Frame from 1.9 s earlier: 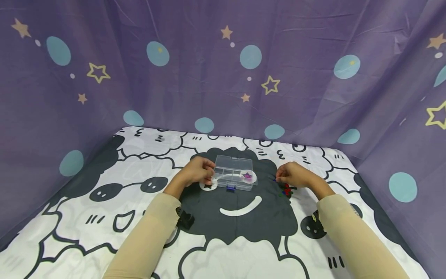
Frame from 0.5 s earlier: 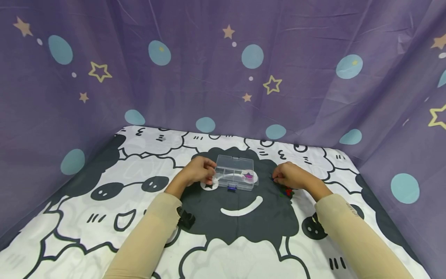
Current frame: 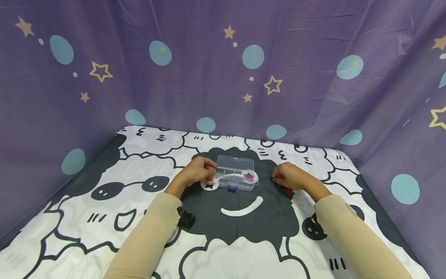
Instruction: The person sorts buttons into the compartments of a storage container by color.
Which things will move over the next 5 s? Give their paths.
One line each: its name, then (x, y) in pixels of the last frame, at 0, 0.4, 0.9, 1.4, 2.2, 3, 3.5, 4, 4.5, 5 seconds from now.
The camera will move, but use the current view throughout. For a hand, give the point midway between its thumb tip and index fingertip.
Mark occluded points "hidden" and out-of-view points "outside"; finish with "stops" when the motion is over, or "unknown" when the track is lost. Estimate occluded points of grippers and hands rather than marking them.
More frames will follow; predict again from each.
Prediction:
blue button: hidden hidden hidden hidden (262, 169) (246, 168) (235, 170) (231, 175) stops
right hand: (269, 181) (268, 181) (269, 179) (269, 177) (258, 169) (241, 167) (231, 168) (227, 168) (239, 166) (259, 168)

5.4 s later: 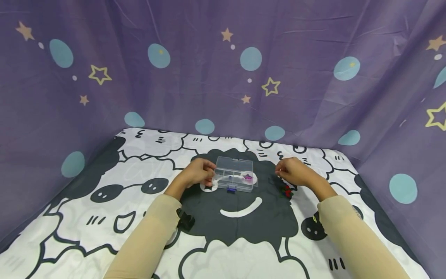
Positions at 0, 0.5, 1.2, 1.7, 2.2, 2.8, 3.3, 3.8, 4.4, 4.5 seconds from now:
blue button: hidden hidden hidden hidden hidden (279, 177) (272, 171) (263, 166) (251, 166) (248, 166)
right hand: (271, 173) (280, 179) (283, 186) (283, 184) (284, 182) (277, 178) (269, 173) (259, 167) (247, 167) (244, 167)

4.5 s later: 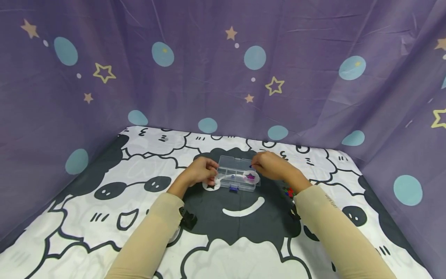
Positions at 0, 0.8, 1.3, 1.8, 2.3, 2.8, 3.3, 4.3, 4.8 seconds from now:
blue button: (251, 166) (237, 168) (236, 171) stops
right hand: (247, 167) (235, 171) (231, 170) (239, 170) (251, 171) (265, 180) (277, 190) (283, 194) (283, 194)

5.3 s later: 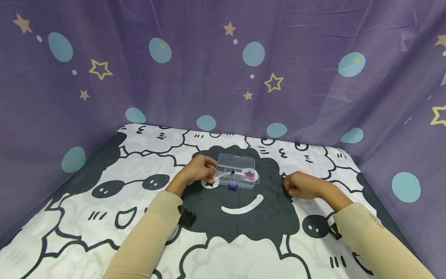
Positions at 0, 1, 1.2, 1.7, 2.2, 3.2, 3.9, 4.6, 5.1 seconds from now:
blue button: hidden (277, 180) (274, 179) (262, 174) (248, 171) (233, 171) stops
right hand: (284, 192) (275, 181) (272, 178) (260, 174) (246, 170) (232, 172) (228, 171) (240, 165) (259, 166)

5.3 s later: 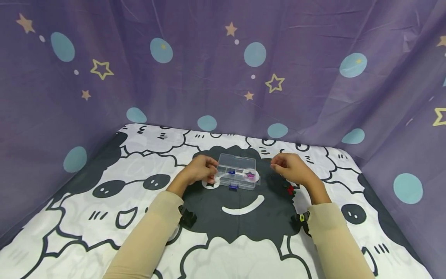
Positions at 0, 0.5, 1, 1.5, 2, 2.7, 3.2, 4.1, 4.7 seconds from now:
red button: hidden hidden hidden (292, 187) (291, 186) (291, 186) (291, 185) (277, 175) (261, 177)
right hand: (267, 166) (280, 169) (287, 182) (289, 187) (287, 188) (286, 187) (287, 186) (272, 175) (257, 178)

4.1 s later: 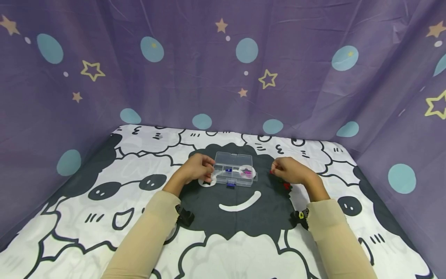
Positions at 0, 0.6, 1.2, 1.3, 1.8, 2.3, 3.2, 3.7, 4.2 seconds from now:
red button: (272, 171) (257, 174) (251, 176) (251, 177) (249, 184) stops
right hand: (268, 172) (253, 175) (247, 177) (248, 177) (263, 173) (281, 176) (286, 186) stops

